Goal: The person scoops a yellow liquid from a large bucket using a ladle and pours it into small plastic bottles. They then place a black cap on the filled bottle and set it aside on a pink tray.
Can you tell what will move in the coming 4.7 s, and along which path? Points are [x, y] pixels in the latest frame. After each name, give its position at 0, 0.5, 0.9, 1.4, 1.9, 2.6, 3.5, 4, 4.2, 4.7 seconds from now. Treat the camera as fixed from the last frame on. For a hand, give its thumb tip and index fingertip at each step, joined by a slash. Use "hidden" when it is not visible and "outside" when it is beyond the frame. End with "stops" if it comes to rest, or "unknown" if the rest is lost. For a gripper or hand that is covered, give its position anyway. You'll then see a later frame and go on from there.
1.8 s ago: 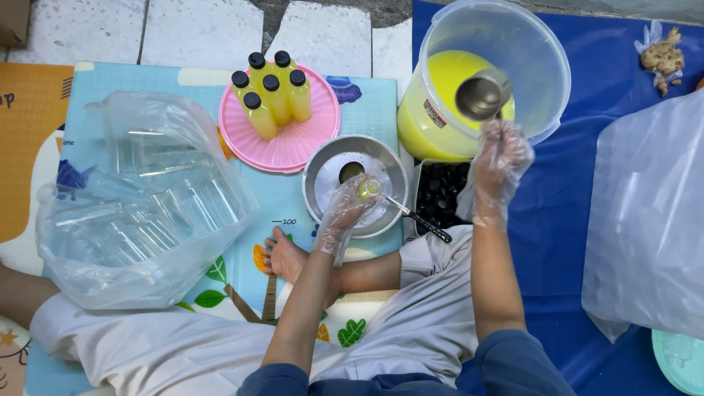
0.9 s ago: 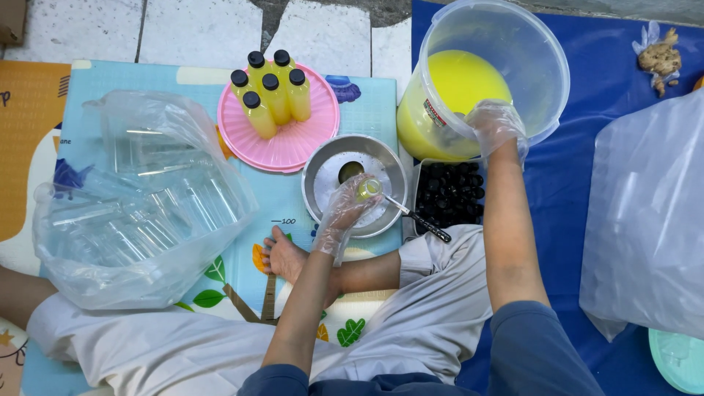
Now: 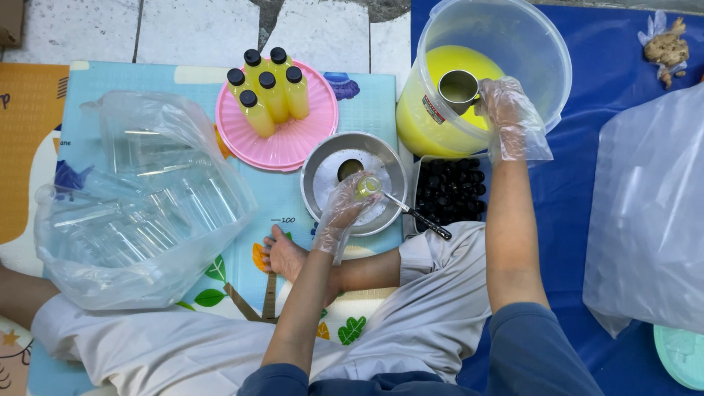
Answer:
small steel cup with handle: [458, 90] [457, 88] [457, 89] [465, 79] [465, 102] [392, 167] [386, 170] stops
right hand: [478, 90]/[484, 101] [473, 80]/[477, 88] [475, 84]/[478, 93] [481, 97]/[489, 95] [491, 107]/[483, 112] [401, 183]/[397, 197] [391, 190]/[391, 201] [390, 193]/[394, 202] stops

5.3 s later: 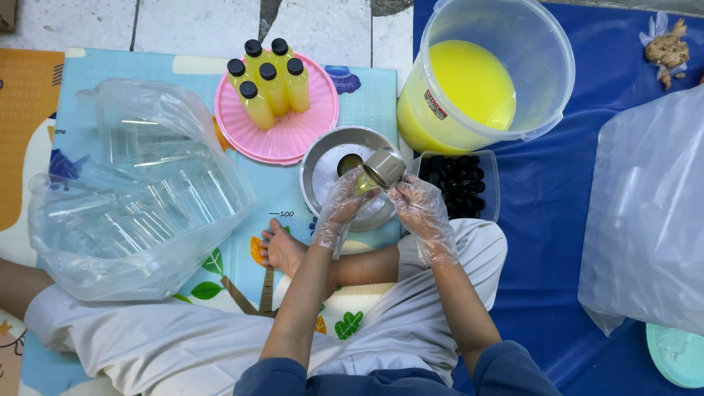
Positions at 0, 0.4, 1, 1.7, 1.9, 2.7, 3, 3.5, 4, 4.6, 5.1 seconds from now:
small steel cup with handle: [384, 168] [383, 170] [381, 172] [487, 50] [468, 80] [453, 120] [452, 94] [463, 79] [463, 79] [468, 88] [435, 149]
right hand: [390, 189]/[395, 193] [388, 191]/[395, 195] [389, 186]/[393, 186] [496, 72]/[484, 92] [482, 79]/[478, 95] [471, 109]/[472, 108] [460, 93]/[467, 110] [492, 70]/[498, 97] [484, 79]/[486, 98] [495, 87]/[493, 100] [457, 155]/[454, 169]

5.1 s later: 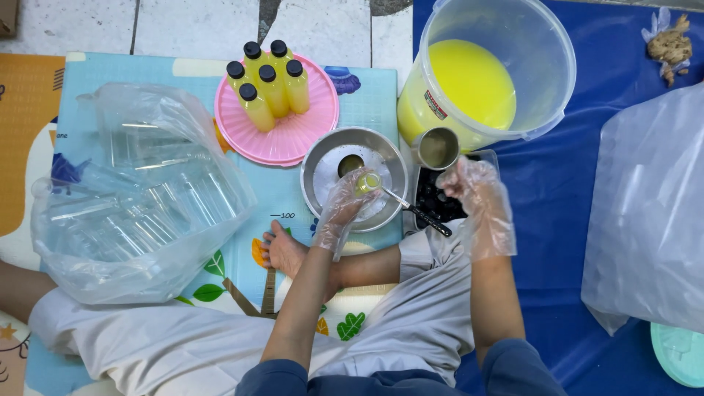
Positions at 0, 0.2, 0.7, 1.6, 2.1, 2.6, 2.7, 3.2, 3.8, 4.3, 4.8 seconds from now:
small steel cup with handle: [437, 148] [404, 165] [390, 166] [386, 167] [383, 169] [382, 171] [382, 172] [375, 179] [387, 168] [395, 159] [439, 63]
right hand: [459, 155]/[456, 169] [422, 174]/[418, 185] [400, 185]/[396, 196] [390, 186]/[391, 194] [390, 190]/[391, 196] [388, 190]/[393, 192] [387, 192]/[392, 192] [385, 196]/[389, 190] [384, 195]/[388, 194] [397, 179]/[396, 190] [459, 87]/[455, 98]

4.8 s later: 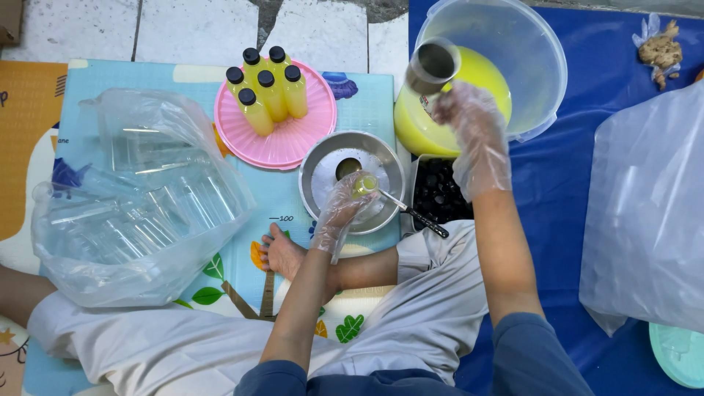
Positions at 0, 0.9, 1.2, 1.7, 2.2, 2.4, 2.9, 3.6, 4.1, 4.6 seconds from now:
small steel cup with handle: [432, 66] [468, 84] [463, 108] [439, 91] [453, 74] [454, 74] [458, 110] [444, 84] [448, 80] [450, 81]
right hand: [452, 89]/[448, 100] [478, 93]/[476, 98] [471, 101]/[479, 105] [460, 90]/[462, 103] [484, 78]/[483, 93] [481, 78]/[483, 90] [462, 105]/[474, 107] [472, 84]/[471, 94] [472, 84]/[476, 95] [475, 86]/[485, 95]

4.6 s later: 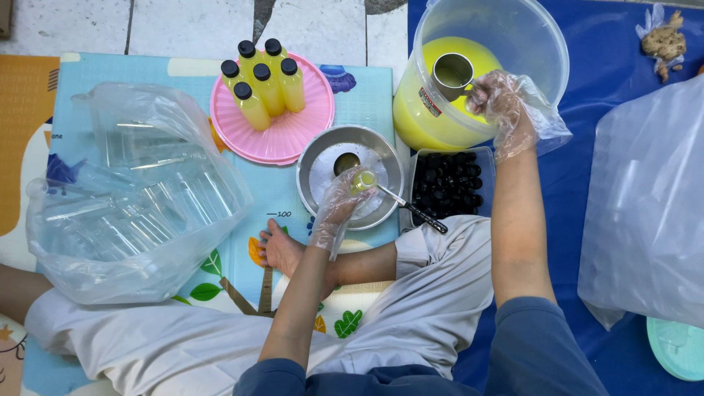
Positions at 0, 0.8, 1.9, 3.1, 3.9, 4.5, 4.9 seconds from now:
small steel cup with handle: [451, 75] [461, 70] [459, 71] [425, 139] [389, 169] [386, 168] [386, 162]
right hand: [477, 80]/[487, 90] [493, 72]/[503, 92] [492, 77]/[501, 89] [448, 149]/[444, 175] [389, 189]/[386, 202] [391, 190]/[392, 201] [389, 185]/[389, 189]

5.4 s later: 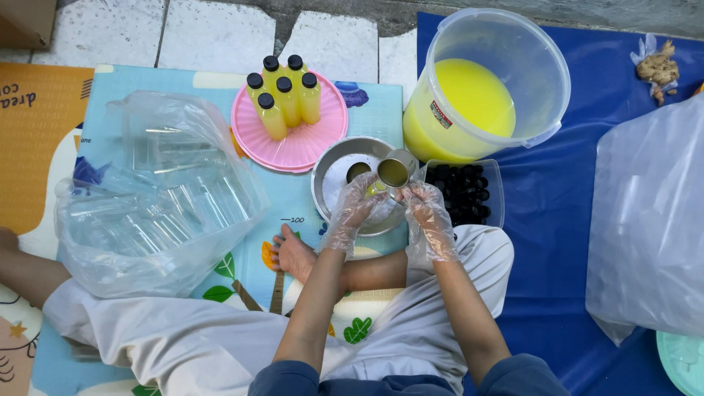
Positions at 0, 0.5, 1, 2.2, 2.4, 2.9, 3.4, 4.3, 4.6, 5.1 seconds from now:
small steel cup with handle: [397, 168] [395, 167] [393, 167] [392, 172] [384, 180] [441, 104] [474, 93] [452, 122] [449, 112] [464, 69]
right hand: [398, 191]/[398, 187] [391, 183]/[397, 177] [398, 188]/[407, 179] [395, 192]/[399, 194] [395, 194]/[396, 197] [451, 133]/[451, 140] [480, 91]/[488, 97] [473, 114]/[477, 113] [482, 104]/[483, 114] [486, 71]/[493, 89]

